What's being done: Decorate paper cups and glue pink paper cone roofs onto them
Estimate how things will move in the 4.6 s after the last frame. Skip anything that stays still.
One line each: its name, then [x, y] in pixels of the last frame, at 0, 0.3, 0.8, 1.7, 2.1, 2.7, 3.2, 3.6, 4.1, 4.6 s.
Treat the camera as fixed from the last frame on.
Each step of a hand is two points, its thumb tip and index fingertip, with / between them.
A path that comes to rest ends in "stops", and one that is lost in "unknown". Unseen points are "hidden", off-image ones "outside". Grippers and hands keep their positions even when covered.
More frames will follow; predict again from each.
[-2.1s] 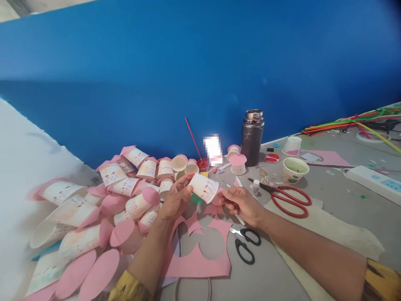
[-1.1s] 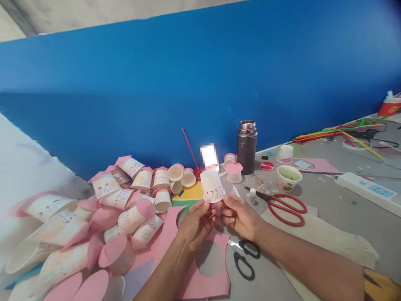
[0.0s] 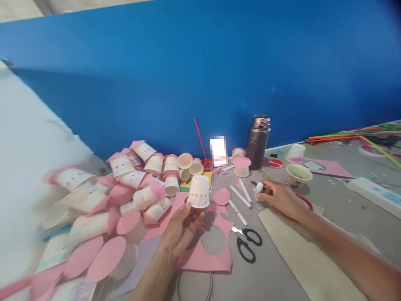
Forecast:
decorated white paper cup: [199, 191] [198, 196] [197, 199] [203, 203] [199, 201] [204, 207] [205, 211] [199, 209] [206, 215] [200, 209]
white glue tube with blue label: [259, 189] [246, 184] [225, 173] [227, 179] [225, 184] [224, 187] [222, 200] [220, 203] [222, 192] [224, 185]
left hand: [192, 202]/[192, 201] [192, 204]/[194, 207] [187, 200]/[189, 205] [192, 204]/[192, 204] [188, 203]/[188, 204] [193, 204]/[192, 213] [195, 205]/[193, 213] [188, 205]/[193, 203] [194, 207]/[192, 216] [188, 203]/[192, 203]
right hand: [258, 194]/[259, 192] [242, 189]/[247, 190] [223, 175]/[223, 170] [221, 182]/[225, 184] [220, 189]/[223, 190] [220, 190]/[220, 190] [220, 202]/[218, 202] [219, 205]/[218, 205] [220, 195]/[220, 196] [220, 189]/[223, 190]

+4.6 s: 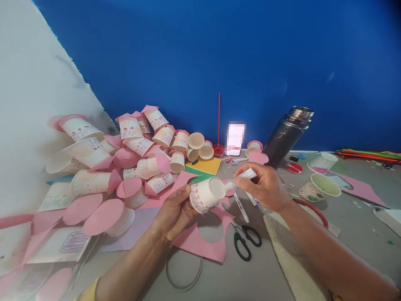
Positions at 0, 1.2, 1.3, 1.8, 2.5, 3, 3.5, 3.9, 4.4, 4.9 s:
decorated white paper cup: [207, 195] [208, 185] [211, 186] [218, 175] [212, 175] stops
pink paper cone roof: [229, 188] [229, 188] [229, 188] [229, 188] [229, 188] [233, 191] [239, 195] [227, 199] stops
white glue tube with blue label: [242, 177] [240, 163] [238, 163] [234, 160] [232, 154] [256, 166] [272, 162] [244, 198] [234, 205] [237, 200]
left hand: [194, 185]/[198, 186] [199, 179]/[202, 174] [200, 180]/[204, 175] [192, 179]/[196, 177] [219, 200]/[219, 203] [234, 198]/[242, 181] [240, 190]/[236, 190] [219, 188]/[230, 191] [221, 192]/[228, 205] [224, 201]/[229, 210]
right hand: [234, 180]/[237, 182] [237, 165]/[234, 157] [232, 173]/[230, 158] [222, 171]/[227, 153] [222, 160]/[225, 148] [252, 169]/[249, 162] [267, 162]/[259, 161] [236, 200]/[234, 194] [231, 204]/[223, 198] [233, 200]/[228, 194]

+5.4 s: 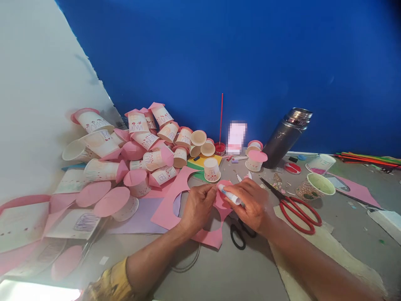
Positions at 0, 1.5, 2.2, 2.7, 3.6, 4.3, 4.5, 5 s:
white glue tube with blue label: [231, 196] [231, 192] [228, 196] [230, 196] [225, 200] [221, 195] [229, 196] [221, 198]
left hand: [215, 188]/[207, 202] [216, 194]/[225, 200] [215, 193]/[221, 190] [215, 194]/[219, 181] [214, 193]/[214, 177] stops
right hand: [227, 196]/[223, 190] [226, 193]/[225, 186] [231, 195]/[220, 192] [232, 194]/[221, 189] [233, 198]/[218, 196] [229, 198]/[216, 198] [233, 195]/[222, 190] [228, 199]/[216, 199]

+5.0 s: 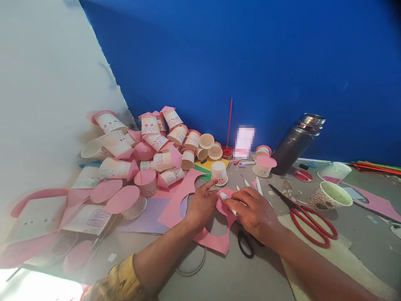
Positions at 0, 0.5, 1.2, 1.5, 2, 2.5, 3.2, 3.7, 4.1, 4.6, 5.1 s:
decorated white paper cup: [219, 173] [219, 173] [219, 173] [219, 173] [219, 173] [219, 173] [218, 173] [219, 179] [211, 192] [211, 196] [211, 196]
pink paper cone roof: [225, 200] [226, 198] [226, 201] [226, 202] [222, 198] [212, 188] [196, 178] [195, 179] [191, 173] [199, 175] [212, 181]
white glue tube with blue label: [229, 201] [233, 200] [231, 204] [236, 202] [254, 185] [254, 204] [256, 207] [256, 207] hidden hidden hidden
left hand: [219, 196]/[222, 182] [223, 197]/[220, 178] [221, 197]/[217, 177] [219, 196]/[218, 177] [218, 192]/[217, 179] [209, 178]/[211, 177] [188, 164]/[190, 165] [186, 161]/[190, 165] [178, 157]/[185, 160] [181, 158]/[193, 161] [207, 172]/[205, 177]
right hand: [236, 203]/[224, 202] [240, 200]/[227, 196] [238, 203]/[224, 200] [234, 202]/[231, 199] [254, 186]/[251, 182] [253, 192]/[259, 198] [218, 190]/[222, 169] [216, 180]/[219, 167] [212, 197]/[214, 173] [211, 179]/[206, 186] [221, 177]/[224, 178]

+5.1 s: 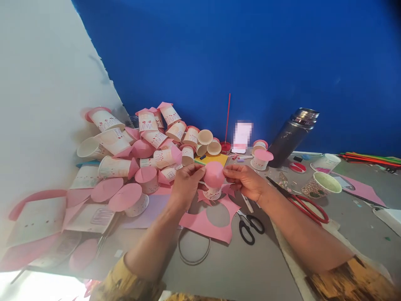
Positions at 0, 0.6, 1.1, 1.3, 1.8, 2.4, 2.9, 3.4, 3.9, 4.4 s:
left hand: [209, 167]/[208, 172] [209, 176]/[207, 176] [218, 183]/[218, 172] [218, 183]/[218, 172] [206, 174]/[206, 170] [206, 176]/[203, 171] [207, 185]/[209, 169] [211, 186]/[216, 169] [210, 186]/[217, 171] [208, 181]/[212, 170]
right hand: [223, 170]/[225, 172] [220, 178]/[223, 175] [222, 175]/[224, 174] [226, 174]/[225, 172] [221, 175]/[222, 174] [223, 175]/[221, 172] [210, 185]/[211, 172] [210, 186]/[212, 172] [218, 179]/[214, 170] [216, 181]/[213, 172]

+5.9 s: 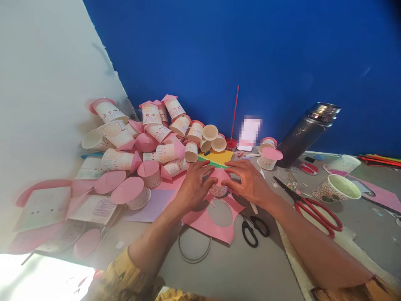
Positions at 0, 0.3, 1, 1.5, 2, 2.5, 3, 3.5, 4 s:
decorated white paper cup: [219, 189] [218, 189] [220, 189] [218, 190] [218, 190] [218, 191] [218, 191] [217, 190] [213, 172]
pink paper cone roof: [219, 176] [220, 176] [220, 177] [218, 178] [219, 179] [218, 179] [220, 179] [219, 180] [204, 156]
left hand: [215, 178]/[216, 169] [214, 176]/[216, 172] [219, 181]/[218, 174] [215, 182]/[217, 171] [215, 181]/[217, 173] [216, 182]/[222, 170] [214, 181]/[222, 175] [222, 194]/[215, 160] [205, 162]/[208, 152]
right hand: [222, 181]/[222, 173] [223, 181]/[222, 174] [227, 179]/[226, 174] [228, 178]/[224, 172] [225, 181]/[221, 176] [225, 180]/[219, 172] [222, 184]/[221, 177] [232, 170]/[230, 164] [235, 165]/[233, 164]

